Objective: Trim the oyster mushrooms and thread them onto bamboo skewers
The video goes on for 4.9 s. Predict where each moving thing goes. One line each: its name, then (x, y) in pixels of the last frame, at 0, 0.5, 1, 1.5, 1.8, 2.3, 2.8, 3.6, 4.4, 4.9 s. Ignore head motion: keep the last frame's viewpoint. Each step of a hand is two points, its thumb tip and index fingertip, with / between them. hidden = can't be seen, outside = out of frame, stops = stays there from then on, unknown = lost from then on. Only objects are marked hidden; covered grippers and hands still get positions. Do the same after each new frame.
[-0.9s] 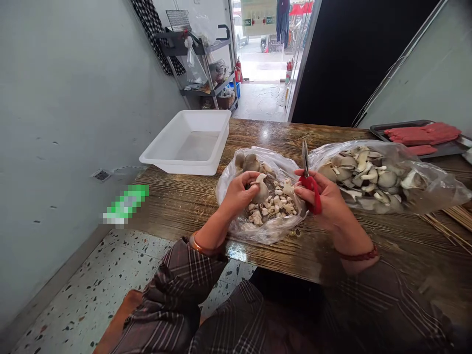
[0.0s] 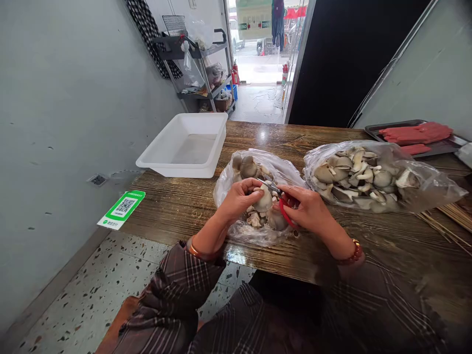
red-handled scissors: (281, 198) (281, 200) (282, 201) (289, 197) (287, 181) (283, 186) (284, 186) (287, 186) (287, 182) (287, 197)
small pale oyster mushroom: (263, 199) (262, 201) (263, 203) (263, 200) (271, 192) (271, 193) (272, 193) (275, 192) (272, 188) (251, 180)
left hand: (268, 192)/(265, 189) (269, 195)/(266, 193) (270, 198)/(269, 196) (271, 195)/(269, 192) (274, 191)/(271, 186) (272, 197)/(273, 193) (271, 197)/(274, 195) (275, 199)/(274, 199) (285, 196)/(278, 191) (262, 182)/(256, 179)
right hand: (279, 204)/(273, 190) (284, 206)/(275, 192) (285, 205)/(275, 191) (283, 199)/(279, 188) (274, 192)/(280, 173) (271, 194)/(274, 178) (273, 195)/(275, 179) (276, 197)/(276, 181) (273, 192)/(281, 176) (283, 208)/(282, 194)

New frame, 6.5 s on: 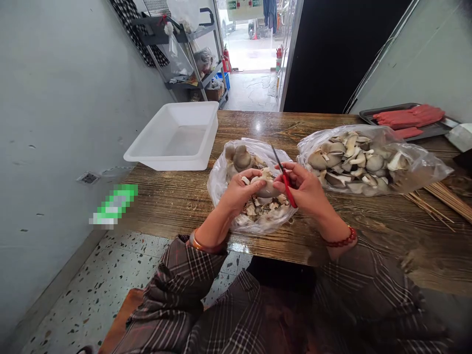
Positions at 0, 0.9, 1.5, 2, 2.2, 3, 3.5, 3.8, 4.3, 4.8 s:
red-handled scissors: (285, 177) (300, 164) (289, 171) (283, 181) (283, 181) (285, 188) (290, 193) (293, 190) (275, 175) (274, 177)
right hand: (271, 184)/(276, 169) (282, 172)/(287, 159) (281, 178)/(282, 164) (274, 193)/(272, 175) (275, 194)/(272, 176) (278, 195)/(273, 188) (281, 199)/(283, 202) (283, 196)/(282, 193) (268, 183)/(269, 168) (266, 188)/(267, 170)

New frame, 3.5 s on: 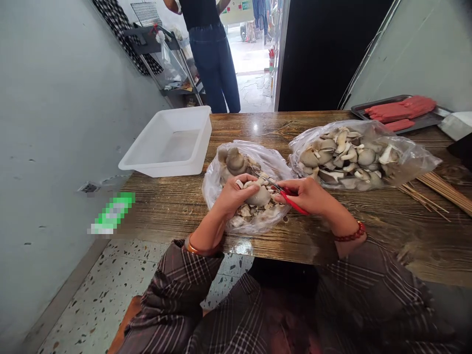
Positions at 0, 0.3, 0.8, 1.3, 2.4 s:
red-handled scissors: (283, 193) (286, 189) (267, 175) (266, 178) (276, 169)
broad grey oyster mushroom: (259, 195) (260, 193) (257, 184) (258, 184) (227, 176)
left hand: (262, 188)/(260, 184) (262, 188)/(259, 184) (262, 185)/(260, 179) (259, 190)/(261, 184) (223, 165)/(219, 169)
right hand: (274, 199)/(277, 202) (276, 196)/(276, 193) (261, 184)/(261, 169) (259, 189)/(260, 172) (265, 178)/(270, 162)

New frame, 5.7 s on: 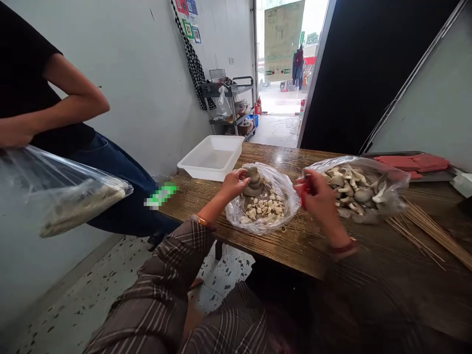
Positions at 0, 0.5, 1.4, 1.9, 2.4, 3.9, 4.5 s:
red-handled scissors: (305, 187) (290, 182) (290, 182) (287, 181) (290, 180) (278, 195) (276, 199)
oyster mushroom cluster: (253, 180) (255, 177) (264, 182) hidden hidden hidden hidden
small white-stemmed oyster mushroom: hidden hidden hidden hidden (254, 186) (263, 182) (261, 186)
left hand: (249, 180)/(249, 173) (254, 179)/(254, 175) (264, 182)/(269, 180) (275, 191)/(273, 192) (260, 176)/(258, 180) (266, 179)/(263, 179) (267, 183)/(263, 183)
right hand: (296, 188)/(302, 172) (285, 183)/(288, 176) (285, 182)/(288, 175) (284, 182)/(286, 174) (282, 181)/(284, 173) (275, 201)/(273, 188) (271, 201)/(270, 198)

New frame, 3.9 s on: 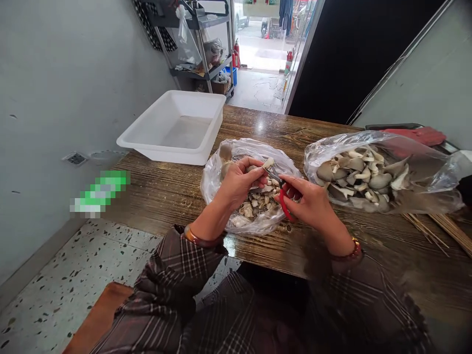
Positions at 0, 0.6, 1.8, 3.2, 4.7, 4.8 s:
red-handled scissors: (282, 187) (279, 192) (294, 181) (279, 178) (285, 181) (285, 181)
small white-stemmed oyster mushroom: (262, 171) (259, 177) (236, 162) hidden hidden hidden
small grey oyster mushroom: hidden hidden hidden (262, 189) hidden (258, 176)
left hand: (268, 167)/(261, 167) (268, 172)/(261, 172) (243, 161)/(243, 156) (273, 178)/(271, 175) unknown
right hand: (278, 196)/(275, 177) (273, 197)/(269, 190) (286, 181)/(279, 177) (271, 190)/(273, 170) (274, 193)/(274, 173) (275, 190)/(274, 173)

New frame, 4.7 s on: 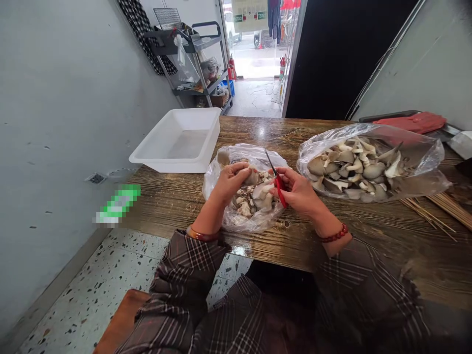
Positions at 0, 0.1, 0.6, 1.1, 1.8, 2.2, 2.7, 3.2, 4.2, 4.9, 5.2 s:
red-handled scissors: (277, 180) (278, 180) (273, 186) (273, 189) (281, 187) (281, 179) (278, 177) (278, 178) (278, 189) (281, 192) (284, 191)
small grey oyster mushroom: hidden (252, 177) (255, 184) (254, 187) (254, 180) (249, 178) hidden hidden hidden hidden hidden
right hand: (267, 191)/(268, 174) (269, 188)/(268, 174) (267, 193)/(265, 177) (269, 195)/(264, 186) (271, 189)/(269, 181) (272, 187)/(272, 172) (269, 187)/(271, 169) (273, 188)/(272, 172) (270, 197)/(266, 183) (275, 200)/(269, 188) (273, 198)/(267, 188)

